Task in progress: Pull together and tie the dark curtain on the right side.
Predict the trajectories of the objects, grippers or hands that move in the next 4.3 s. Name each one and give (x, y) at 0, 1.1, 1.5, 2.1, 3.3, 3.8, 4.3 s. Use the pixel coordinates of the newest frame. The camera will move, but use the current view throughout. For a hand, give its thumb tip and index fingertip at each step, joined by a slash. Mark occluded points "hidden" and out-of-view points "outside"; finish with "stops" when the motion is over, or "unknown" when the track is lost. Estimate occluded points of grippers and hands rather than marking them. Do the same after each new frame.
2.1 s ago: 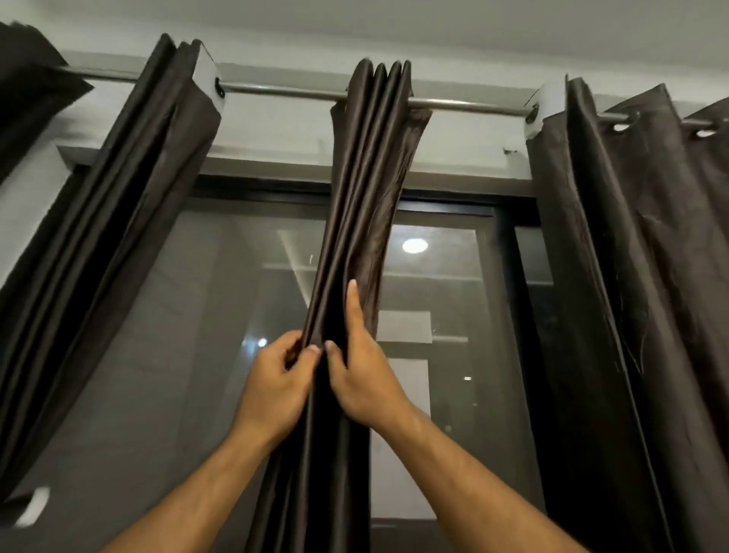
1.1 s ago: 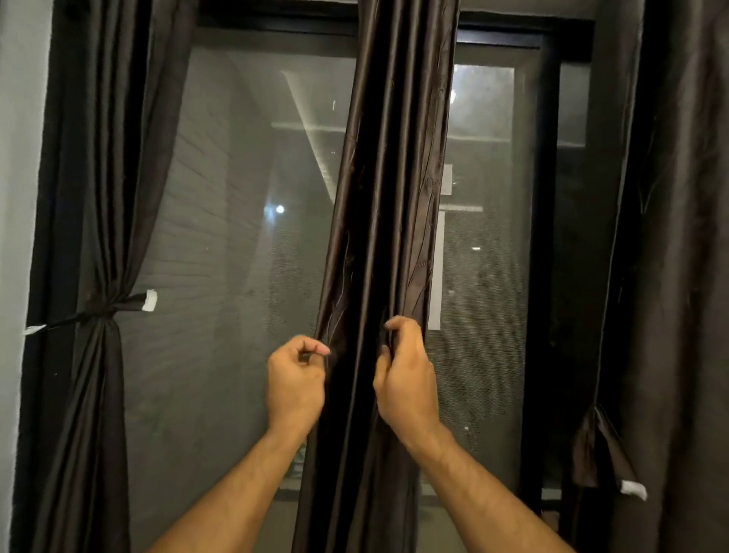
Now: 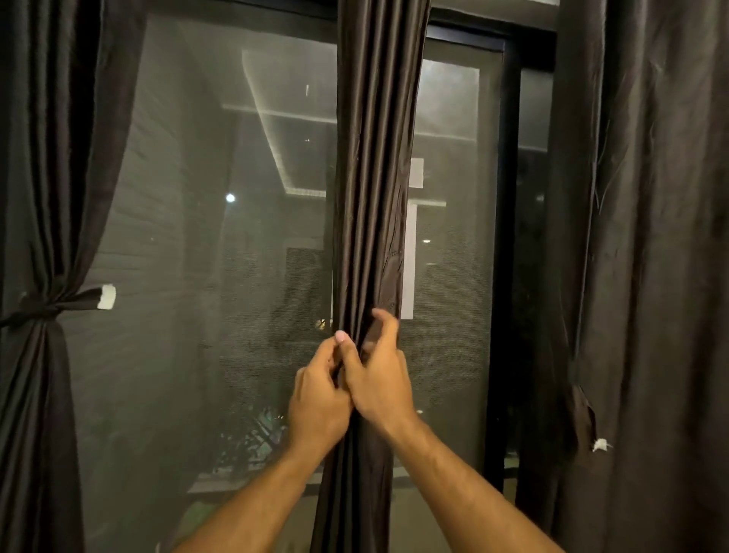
dark brown satin curtain: (369, 274) (381, 300) (370, 289) (354, 297) (349, 305) (358, 308) (355, 301)
left hand: (351, 351)/(355, 351) (326, 372)/(331, 373) (344, 359)/(348, 360) (351, 363)/(365, 369) (335, 395)/(341, 403) (319, 393)/(332, 406) (348, 386)/(332, 396)
right hand: (338, 331)/(371, 308) (391, 341)/(383, 341) (368, 353)/(364, 347) (345, 356)/(380, 369) (342, 390)/(331, 400) (330, 424)/(339, 421) (350, 399)/(342, 402)

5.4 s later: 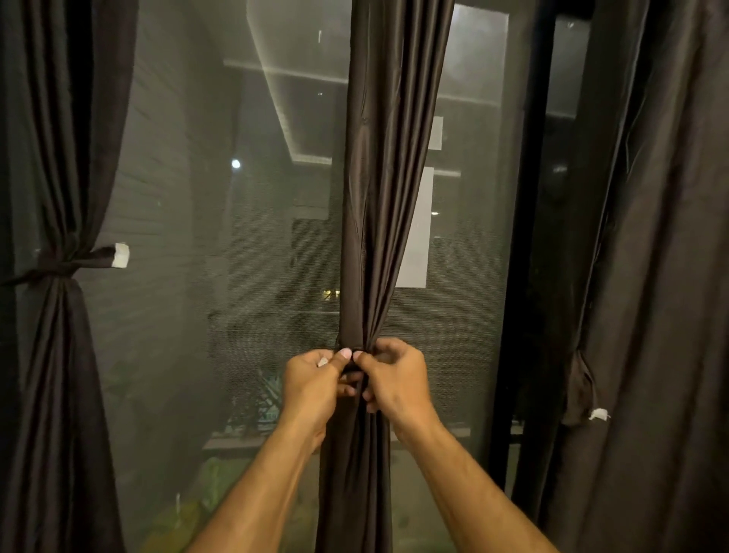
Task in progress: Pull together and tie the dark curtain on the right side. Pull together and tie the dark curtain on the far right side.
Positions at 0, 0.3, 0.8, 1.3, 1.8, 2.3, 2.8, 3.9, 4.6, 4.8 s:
dark brown satin curtain: (372, 262) (371, 254) (370, 257) (378, 264) (501, 258) stops
dark brown satin curtain: (652, 279) (652, 279) (652, 279) (652, 279) (652, 279) outside outside outside outside outside
left hand: (346, 352)/(351, 363) (349, 364)/(353, 357) (339, 365)/(348, 350) (322, 364)/(322, 359) (502, 309)/(503, 318) (622, 150)/(600, 102) (612, 117)/(624, 80) (632, 99)/(643, 93) (650, 232)/(637, 240) (639, 303)/(627, 292)
right hand: (358, 352)/(367, 348) (359, 353)/(363, 348) (365, 345)/(370, 352) (400, 330)/(398, 338) (553, 297)/(559, 304) (697, 168)/outside (656, 151)/(642, 136) (649, 131)/(624, 132) (705, 219)/(709, 180) (706, 281)/(682, 241)

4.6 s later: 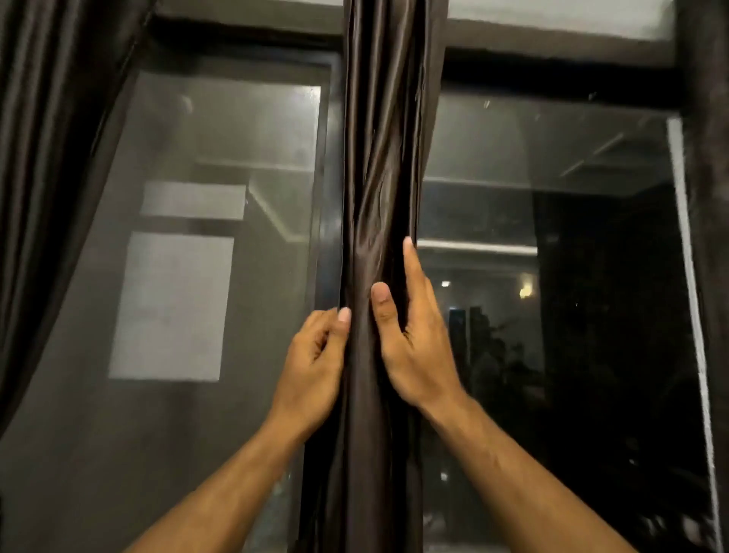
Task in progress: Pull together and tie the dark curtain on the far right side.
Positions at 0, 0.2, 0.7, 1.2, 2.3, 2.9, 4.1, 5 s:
dark brown satin curtain: (379, 274) (395, 351) (364, 390) (330, 420) (354, 398) (304, 439) (293, 443) (293, 503)
left hand: (348, 309)/(362, 319) (349, 420)/(345, 399) (277, 474)/(299, 464) (287, 464)/(280, 449) (335, 477)/(332, 449) (336, 485)/(346, 467) (275, 504)/(305, 482) (342, 500)/(357, 500)
right hand: (377, 289)/(412, 233) (378, 390)/(414, 321) (299, 512)/(325, 467) (326, 494)/(346, 468) (374, 511)/(355, 474) (340, 456)/(334, 477) (329, 482)/(318, 489) (351, 489)/(324, 494)

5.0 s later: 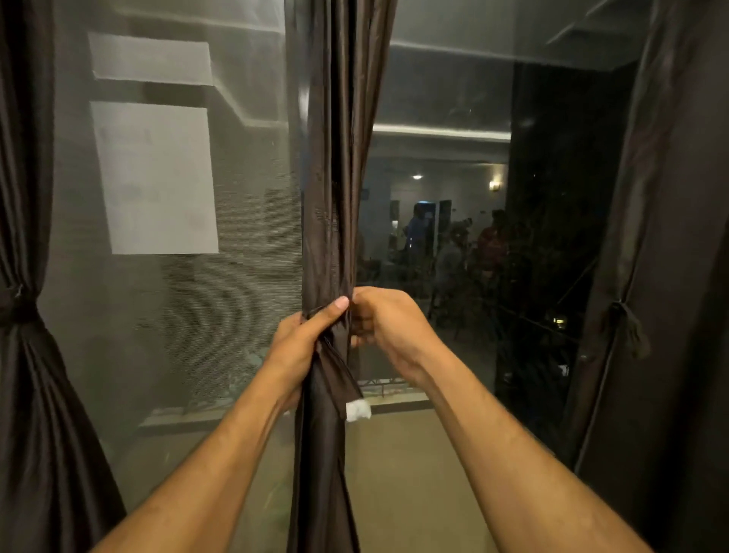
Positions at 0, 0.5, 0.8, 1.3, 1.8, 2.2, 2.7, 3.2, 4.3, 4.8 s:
dark brown satin curtain: (330, 262) (325, 267) (329, 278) (319, 288) (320, 275) (325, 263) (338, 275) (322, 279) (314, 266) (307, 265)
left hand: (346, 302)/(356, 308) (339, 306)/(351, 314) (335, 315)/(320, 331) (307, 348)/(319, 349) (328, 349)/(309, 365) (332, 351)/(313, 367) (327, 360)/(334, 373) (325, 362)/(317, 374) (312, 357)/(318, 366) (312, 342)/(313, 358)
right hand: (352, 298)/(332, 304) (360, 316)/(354, 323) (359, 340)/(360, 347) (319, 372)/(323, 378) (324, 373)/(307, 380) (345, 363)/(344, 368) (342, 370)/(344, 379) (331, 346)/(350, 333) (309, 374)/(313, 369) (318, 357)/(309, 357)

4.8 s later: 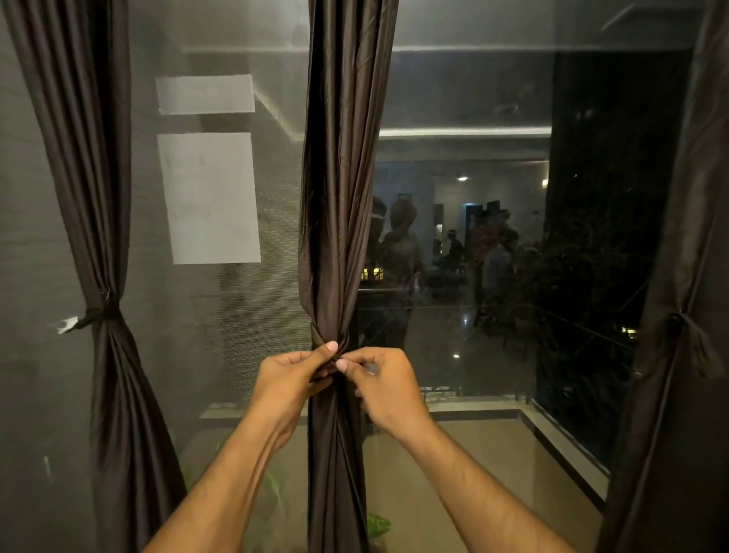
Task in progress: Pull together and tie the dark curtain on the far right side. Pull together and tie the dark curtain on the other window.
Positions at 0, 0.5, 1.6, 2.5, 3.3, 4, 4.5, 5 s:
dark brown satin curtain: (333, 274) (336, 270) (346, 262) (356, 252) hidden hidden hidden hidden
dark curtain with white top band: (691, 319) (691, 319) (691, 319) (691, 319) (691, 319) outside outside outside
left hand: (335, 345)/(338, 361) (338, 350)/(346, 362) (342, 369)/(343, 379) (347, 349)/(322, 363) outside outside/(702, 30) outside outside/(720, 31)
right hand: (342, 360)/(334, 359) (349, 364)/(341, 355) (338, 357)/(358, 357) (383, 340)/(403, 370) outside outside outside outside

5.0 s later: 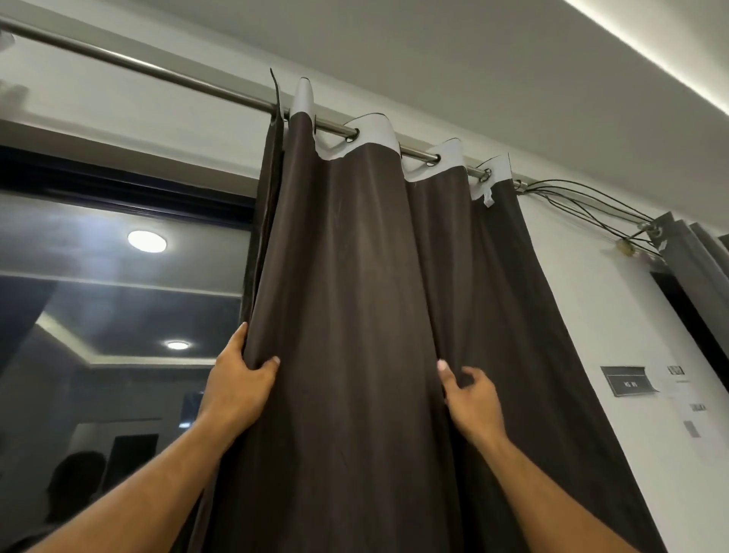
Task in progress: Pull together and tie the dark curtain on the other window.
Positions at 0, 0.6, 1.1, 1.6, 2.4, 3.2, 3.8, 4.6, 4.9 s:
dark curtain with white top band: (393, 336) (394, 337) (382, 328) (331, 316) (221, 343) (250, 509) outside outside outside
left hand: (284, 356)/(246, 318) (296, 316)/(291, 304) (285, 332)/(294, 313) (277, 333)/(295, 307) (224, 364)/(230, 333) outside outside outside outside
right hand: (431, 360)/(457, 372) (277, 379)/(266, 361) (415, 356)/(420, 347) (318, 349)/(326, 327) (220, 346)/(197, 324) outside/(286, 532) outside outside outside

